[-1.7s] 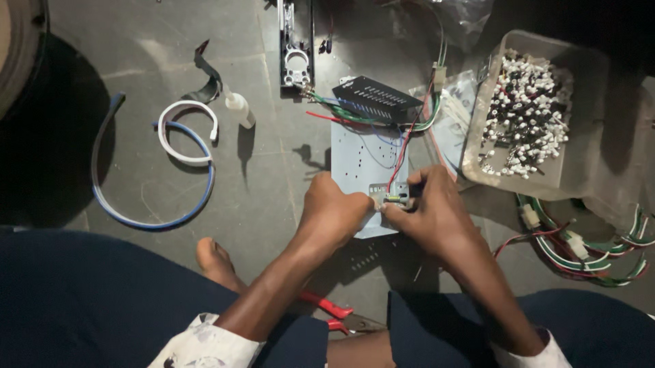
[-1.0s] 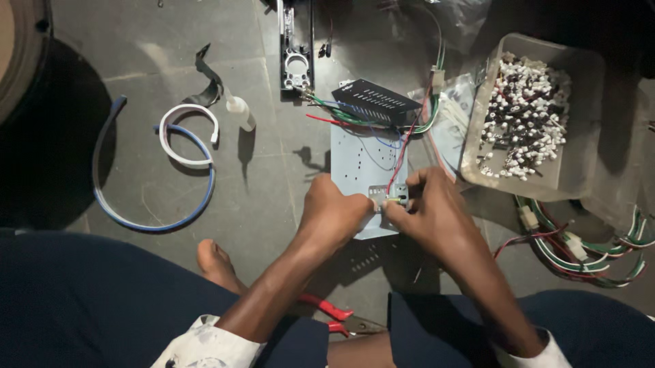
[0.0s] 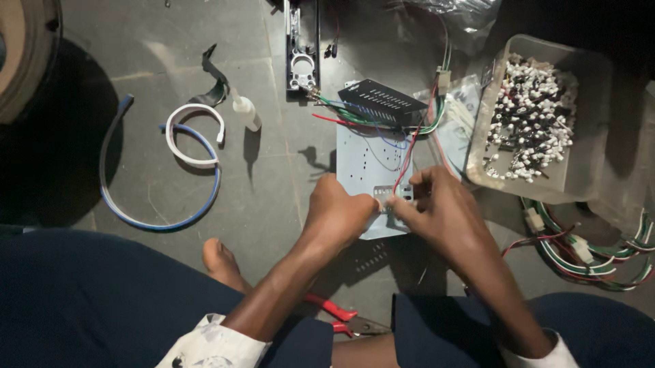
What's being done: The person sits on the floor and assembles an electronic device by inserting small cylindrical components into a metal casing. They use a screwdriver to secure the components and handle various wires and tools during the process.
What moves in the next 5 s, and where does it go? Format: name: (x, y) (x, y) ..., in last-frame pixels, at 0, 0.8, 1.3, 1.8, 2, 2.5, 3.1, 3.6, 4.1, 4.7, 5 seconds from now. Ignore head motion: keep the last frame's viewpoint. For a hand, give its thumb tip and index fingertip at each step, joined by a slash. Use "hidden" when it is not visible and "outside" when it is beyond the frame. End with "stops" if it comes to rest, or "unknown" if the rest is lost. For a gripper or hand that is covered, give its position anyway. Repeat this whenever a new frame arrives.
right hand: (391, 207)/(421, 182) (396, 204)/(418, 187) (393, 211)/(417, 185) (391, 206)/(413, 183) (394, 205)/(415, 184) (394, 212)/(412, 186) (391, 205)/(412, 187) (391, 201)/(412, 184) (388, 200)/(409, 185) (410, 203)/(412, 186) (403, 204)/(404, 188)

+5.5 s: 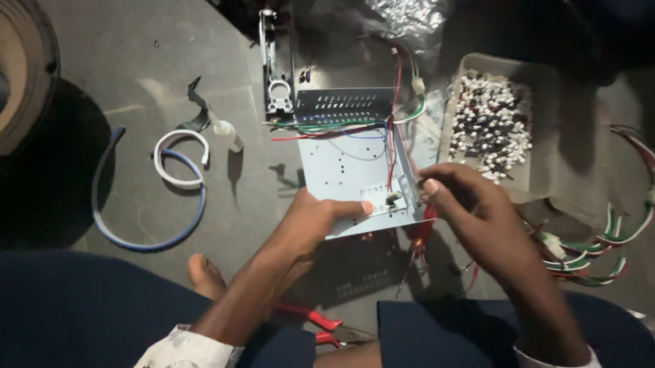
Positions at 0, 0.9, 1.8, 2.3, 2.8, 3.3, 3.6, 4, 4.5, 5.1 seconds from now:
gray vented metal casing with wires: (354, 169) (370, 164) (375, 186) (376, 201) (378, 205) (379, 211) (378, 215) (378, 216) stops
small circuit board with capacitor and red wires: (387, 203) (399, 199) (423, 216) (425, 222) (427, 227) (425, 236) stops
left hand: (367, 212)/(372, 196) (379, 205)/(377, 188) (411, 348)/(425, 210) (364, 284)/(418, 231) (395, 262)/(422, 242) (401, 267)/(439, 246) (403, 276)/(437, 251) (401, 274)/(439, 250) (401, 272)/(433, 251) (405, 278)/(429, 251)
right hand: (430, 187)/(420, 176) (423, 189)/(408, 189) (438, 197)/(416, 184) (446, 201)/(421, 194) (450, 203)/(424, 198) (451, 203)/(424, 200) (452, 205)/(421, 203) (452, 204)/(421, 205) (452, 205)/(423, 207) (448, 209)/(422, 208)

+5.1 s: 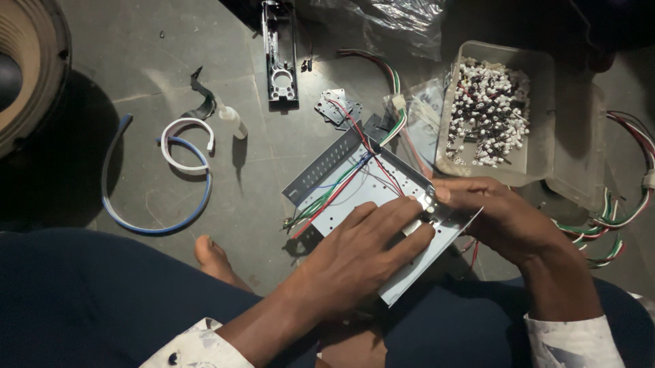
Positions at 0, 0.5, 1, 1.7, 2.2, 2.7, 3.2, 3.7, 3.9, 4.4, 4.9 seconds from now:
gray vented metal casing with wires: (377, 205) (377, 209) (377, 210) (347, 154) (333, 139) (322, 141) stops
orange-handled screwdriver: hidden hidden hidden (417, 214) (494, 178) (408, 170) (403, 173) (409, 176) (408, 174) (410, 175) (413, 173)
left hand: (403, 258)/(426, 232) (403, 259)/(427, 229) (403, 257)/(427, 205) (338, 192)/(337, 183) (331, 165)/(331, 143) (322, 170)/(321, 155) (324, 169)/(325, 151) (319, 175)/(324, 160) stops
right hand: (445, 193)/(420, 195) (441, 192)/(422, 205) (443, 168)/(423, 191) (443, 209)/(433, 186) (510, 204)/(498, 177) (427, 200)/(428, 164) (424, 200)/(415, 172) (425, 207)/(425, 166) (425, 206)/(427, 166) (427, 204)/(429, 163) (431, 205)/(431, 164)

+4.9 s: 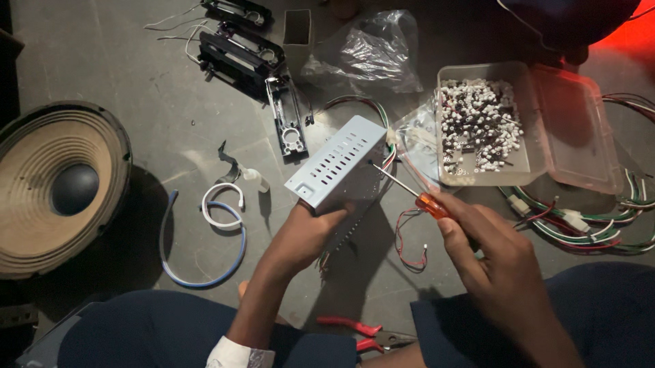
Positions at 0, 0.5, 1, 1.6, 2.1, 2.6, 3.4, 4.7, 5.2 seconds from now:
gray vented metal casing with wires: (341, 183) (340, 183) (341, 184) (343, 186) (352, 188) (354, 191) (355, 194) (362, 199) (359, 202)
orange-handled screwdriver: (422, 199) (423, 198) (424, 200) (425, 203) (431, 219) (432, 224) (430, 229) stops
left hand: (345, 211)/(345, 197) (346, 212)/(345, 198) (346, 212)/(346, 201) (347, 217)/(349, 203) (352, 222)/(353, 202) (346, 232)/(354, 216) (355, 229)/(358, 211) (353, 252)/(360, 224) (356, 246)/(359, 223)
right hand: (445, 225)/(436, 188) (447, 223)/(435, 187) (447, 224)/(436, 186) (449, 232)/(440, 193) (440, 239)/(450, 222) (432, 242)/(440, 226) (430, 224)/(414, 243) (433, 239)/(423, 215) (438, 229)/(414, 229)

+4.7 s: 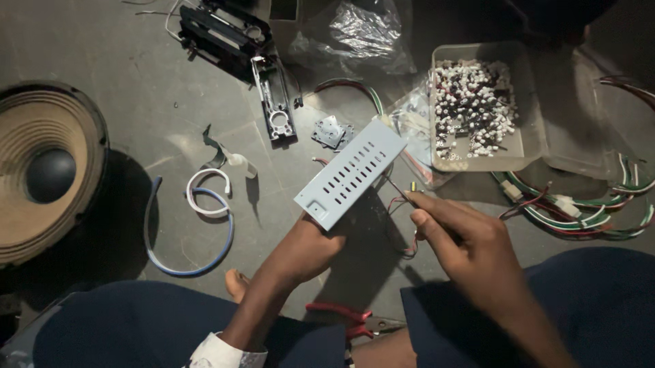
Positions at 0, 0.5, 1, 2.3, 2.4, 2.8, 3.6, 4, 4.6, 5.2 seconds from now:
gray vented metal casing with wires: (351, 182) (348, 185) (355, 186) (394, 247) (393, 247) (393, 245) (393, 245) (399, 251) (400, 249) (398, 237)
orange-handled screwdriver: (420, 209) (419, 213) (425, 215) (492, 234) (491, 234) (490, 237) (489, 238) (497, 241) (493, 238) (489, 229)
left hand: (342, 234)/(349, 206) (344, 228)/(348, 205) (344, 236)/(353, 195) (402, 309)/(419, 253) (404, 293)/(413, 244) (409, 255)/(416, 227) (423, 258)/(427, 229) (397, 247)/(402, 225) (386, 266)/(380, 267) (327, 269)/(317, 261)
right hand: (419, 220)/(410, 196) (424, 210)/(401, 210) (438, 207)/(415, 226) (469, 232)/(476, 246) (466, 232)/(475, 247) (464, 233)/(474, 247) (464, 236)/(471, 244) (472, 242)/(480, 253) (474, 238)/(476, 248) (467, 225)/(472, 232)

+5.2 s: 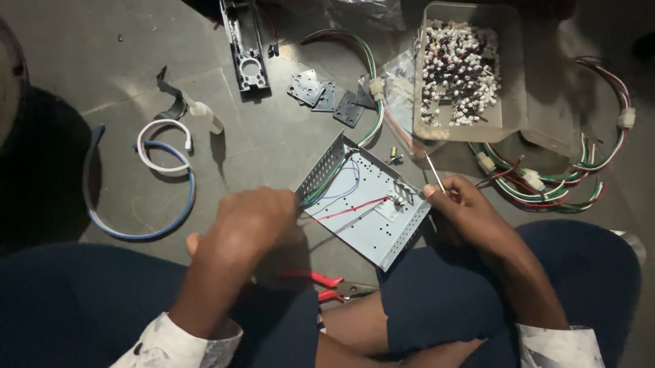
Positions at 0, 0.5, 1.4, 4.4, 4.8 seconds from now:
gray vented metal casing with wires: (362, 200) (366, 196) (368, 163) (32, 55) outside
small circuit board with capacitor and red wires: (391, 206) (396, 199) (395, 174) (16, 19) hidden
orange-handled screwdriver: (446, 194) (446, 184) (448, 155) hidden hidden
left hand: (292, 228)/(282, 221) (290, 200)/(266, 199) (316, 155)/(297, 157) outside outside
right hand: (427, 191)/(430, 198) (431, 181)/(429, 197) (441, 159)/(424, 163) unknown

